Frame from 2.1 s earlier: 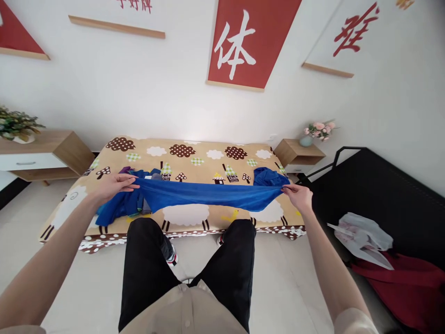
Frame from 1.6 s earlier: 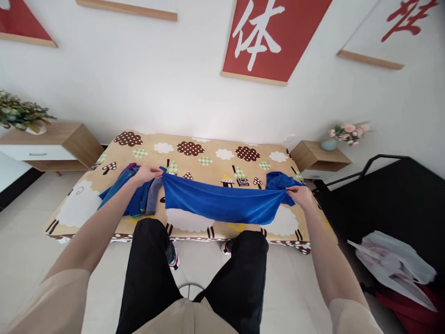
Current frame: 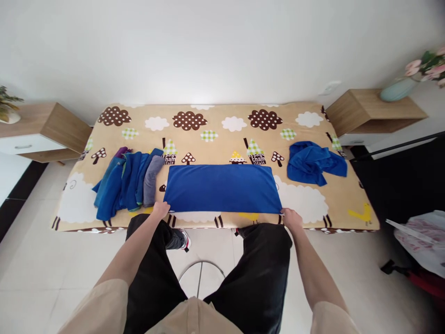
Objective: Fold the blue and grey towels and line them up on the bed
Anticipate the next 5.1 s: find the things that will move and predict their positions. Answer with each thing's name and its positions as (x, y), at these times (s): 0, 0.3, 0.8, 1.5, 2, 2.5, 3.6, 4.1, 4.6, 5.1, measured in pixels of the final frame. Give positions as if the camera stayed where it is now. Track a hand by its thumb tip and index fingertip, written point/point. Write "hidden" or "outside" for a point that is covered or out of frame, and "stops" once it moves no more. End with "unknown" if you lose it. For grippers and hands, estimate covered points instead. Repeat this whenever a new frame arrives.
blue towel: (222, 188) (218, 188) (216, 187) (216, 187) (225, 186) (238, 182) (247, 182) (244, 180) stops
left hand: (171, 209)/(170, 210) (187, 192)/(189, 186) (199, 203)/(198, 190) (201, 203)/(199, 191) (199, 202)/(198, 192) (198, 200)/(197, 190) (244, 193)/(243, 184) (194, 192)/(191, 183) (176, 191)/(171, 183) (174, 191)/(170, 182)
right hand: (283, 215)/(279, 214) (262, 185)/(262, 180) (207, 200)/(209, 190) (265, 192)/(270, 186) (269, 193)/(274, 186) stops

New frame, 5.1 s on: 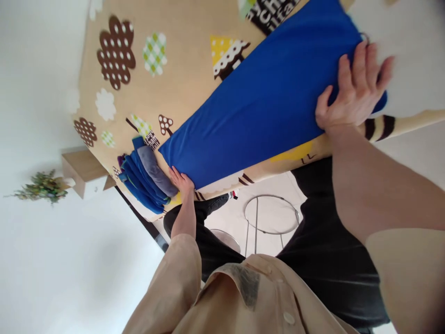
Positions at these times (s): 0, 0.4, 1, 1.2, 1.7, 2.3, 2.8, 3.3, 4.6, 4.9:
blue towel: (250, 107) (255, 107) (260, 105) (254, 111) (255, 112) (239, 118) (219, 140) (204, 148) (218, 143) (220, 141)
left hand: (181, 173)/(172, 166) (199, 160)/(188, 151) (208, 128)/(201, 114) (191, 133)/(182, 122) (168, 142)/(161, 133) (167, 150)/(157, 144) (209, 169)/(199, 158) stops
right hand: (324, 92)/(340, 56) (328, 85)/(340, 55) (331, 83)/(340, 53) (327, 84)/(338, 52) (326, 85)/(342, 54) (327, 90)/(342, 57) (325, 92)/(335, 59) (212, 138)/(205, 120) (309, 12)/outside outside

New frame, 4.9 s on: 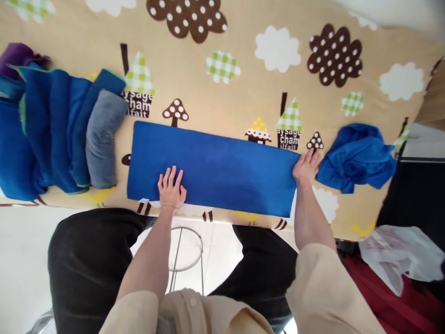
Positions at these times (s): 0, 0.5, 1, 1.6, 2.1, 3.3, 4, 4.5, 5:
blue towel: (212, 171) (210, 170) (209, 169) (208, 168) (208, 168) (225, 180) (231, 176) (228, 168) (229, 169)
left hand: (183, 187)/(183, 171) (185, 187)/(183, 170) (185, 187)/(183, 169) (185, 187)/(183, 170) (186, 187)/(183, 170) (170, 227)/(162, 209) (209, 187)/(214, 185) (230, 141)/(229, 130) (236, 135)/(235, 126)
right hand: (303, 157)/(312, 150) (223, 209)/(226, 188) (273, 175)/(281, 163) (276, 156)/(283, 143) (284, 162)/(294, 153) (214, 209)/(212, 207) stops

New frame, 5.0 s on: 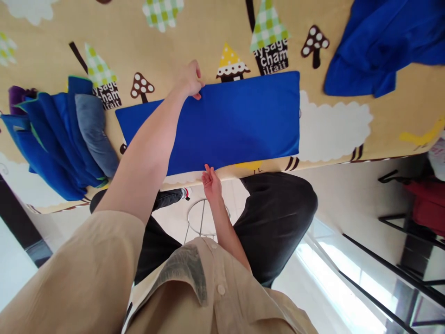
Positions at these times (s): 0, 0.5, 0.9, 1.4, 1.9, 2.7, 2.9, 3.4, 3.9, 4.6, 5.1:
blue towel: (212, 125) (211, 126) (203, 139) (163, 151) hidden (152, 237) (157, 236) (178, 216) (135, 76) (184, 134) (184, 138)
left hand: (204, 85)/(201, 75) (200, 78)/(198, 71) (179, 65)/(181, 60) unknown
right hand: (211, 168)/(210, 167) (211, 172)/(210, 172) (214, 190)/(211, 193) unknown

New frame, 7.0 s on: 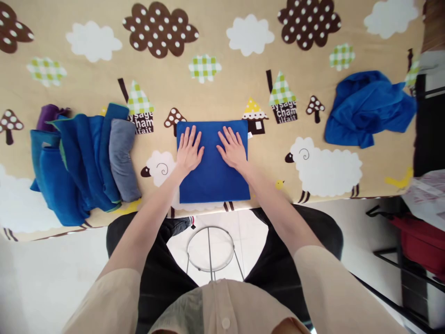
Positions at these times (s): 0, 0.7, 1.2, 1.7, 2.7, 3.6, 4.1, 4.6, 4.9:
blue towel: (213, 161) (213, 158) (214, 158) (213, 165) (213, 163) (215, 174) (214, 172) (216, 176) (216, 177)
left hand: (202, 145)/(199, 130) (210, 154)/(208, 138) (204, 174)/(199, 158) (181, 207)/(175, 194) (182, 197)/(178, 199) (190, 208)/(188, 205) (183, 202)/(188, 203) (183, 205)/(186, 208) (195, 211)/(188, 208)
right hand: (219, 142)/(219, 129) (213, 151)/(214, 136) (223, 162)/(226, 148) (252, 198)/(255, 188) unknown

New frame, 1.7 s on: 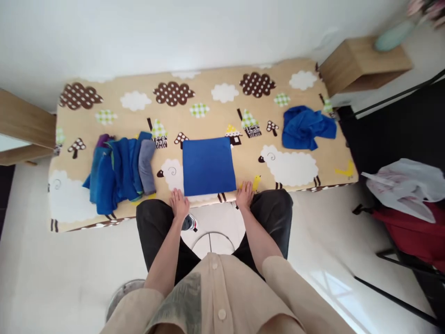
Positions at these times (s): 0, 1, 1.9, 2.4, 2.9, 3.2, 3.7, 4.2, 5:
left hand: (187, 198)/(182, 189) (187, 191)/(184, 192) (193, 199)/(191, 198) (188, 195)/(192, 196) (187, 197)/(190, 199) (197, 200)/(192, 198) (192, 197)/(191, 195) (191, 198)/(190, 196) (188, 194)/(188, 192)

